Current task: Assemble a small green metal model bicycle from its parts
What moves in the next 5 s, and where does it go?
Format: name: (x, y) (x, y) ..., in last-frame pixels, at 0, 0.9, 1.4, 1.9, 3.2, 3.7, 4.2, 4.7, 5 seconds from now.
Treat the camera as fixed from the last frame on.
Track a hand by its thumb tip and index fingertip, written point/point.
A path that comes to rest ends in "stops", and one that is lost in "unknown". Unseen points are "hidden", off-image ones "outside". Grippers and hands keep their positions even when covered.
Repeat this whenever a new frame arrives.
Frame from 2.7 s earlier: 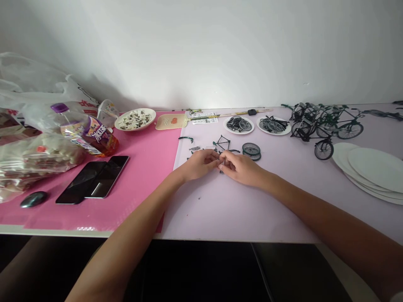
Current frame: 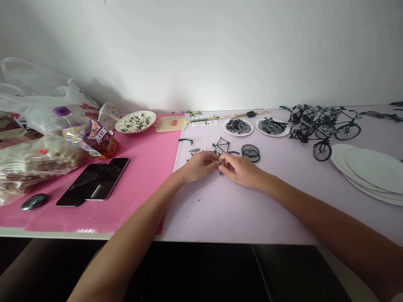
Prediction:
right hand: (221, 169)/(221, 168) (222, 165)/(225, 169) (225, 159)/(225, 162) (232, 151)/(236, 142) (230, 152)/(232, 145) (224, 161)/(222, 157) (229, 154)/(228, 150) (242, 145)/(247, 135) (240, 147)/(242, 139)

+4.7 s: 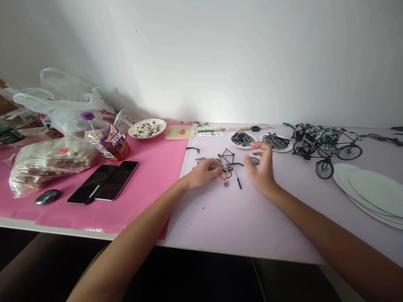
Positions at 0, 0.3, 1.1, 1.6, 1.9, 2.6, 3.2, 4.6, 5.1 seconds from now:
small metal bicycle part: (222, 169) (222, 170) (221, 167) (216, 160) (217, 159) (223, 164) (228, 167) stops
left hand: (226, 169)/(221, 170) (227, 171)/(222, 170) (226, 168)/(222, 168) (222, 163)/(220, 162) (221, 160)/(218, 160) (224, 160)/(224, 162) (231, 168)/(231, 173) (230, 170)/(224, 180) (231, 168)/(229, 176)
right hand: (247, 158)/(253, 148) (245, 159)/(247, 151) (236, 163)/(232, 163) (231, 166)/(230, 166) stops

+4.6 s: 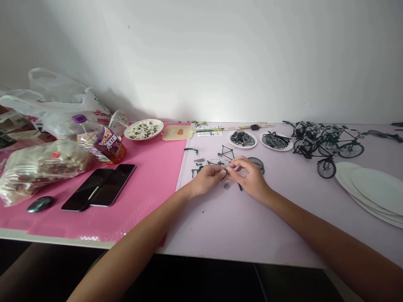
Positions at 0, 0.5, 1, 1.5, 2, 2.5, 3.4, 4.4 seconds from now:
left hand: (230, 172)/(224, 182) (231, 170)/(229, 178) (231, 170)/(228, 180) (232, 170)/(231, 180) (232, 172)/(231, 182) (227, 166)/(228, 169) (225, 163)/(224, 171) (226, 165)/(225, 174)
right hand: (229, 168)/(230, 170) (230, 167)/(230, 169) (228, 169)/(230, 170) (228, 169)/(228, 170) (227, 170)/(228, 171) (234, 162)/(234, 165) (230, 175)/(229, 178) (232, 167)/(233, 169)

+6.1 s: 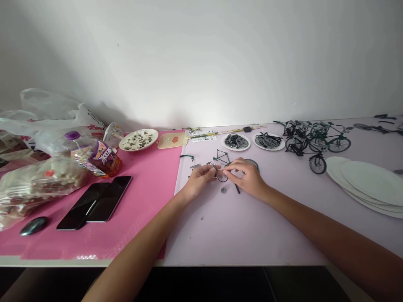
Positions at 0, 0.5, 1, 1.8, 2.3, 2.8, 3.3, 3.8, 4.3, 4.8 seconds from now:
left hand: (219, 168)/(222, 174) (219, 168)/(222, 172) (220, 169)/(221, 172) (225, 173)/(222, 184) (225, 172)/(220, 185) (225, 173)/(219, 184) (222, 174)/(216, 185) (222, 175)/(222, 184) (223, 175)/(223, 185) (224, 177)/(219, 188)

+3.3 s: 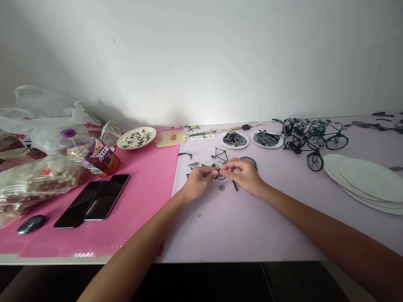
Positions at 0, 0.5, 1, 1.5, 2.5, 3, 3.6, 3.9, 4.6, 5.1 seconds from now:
small black-handled screwdriver: (235, 185) (235, 185) (235, 185) (235, 185) (234, 172) (232, 159) (225, 167) stops
left hand: (220, 171)/(214, 183) (219, 172)/(220, 182) (220, 172)/(220, 183) (221, 174)/(217, 185) (214, 171)/(216, 174) (214, 169)/(216, 173) (214, 168)/(216, 174) (215, 168)/(216, 174) (217, 167)/(220, 170) (218, 168)/(218, 169)
right hand: (221, 171)/(222, 172) (220, 172)/(220, 173) (221, 172)/(222, 173) (220, 174)/(224, 172) (235, 172)/(237, 174) (233, 160)/(230, 162) (225, 169)/(220, 169) stops

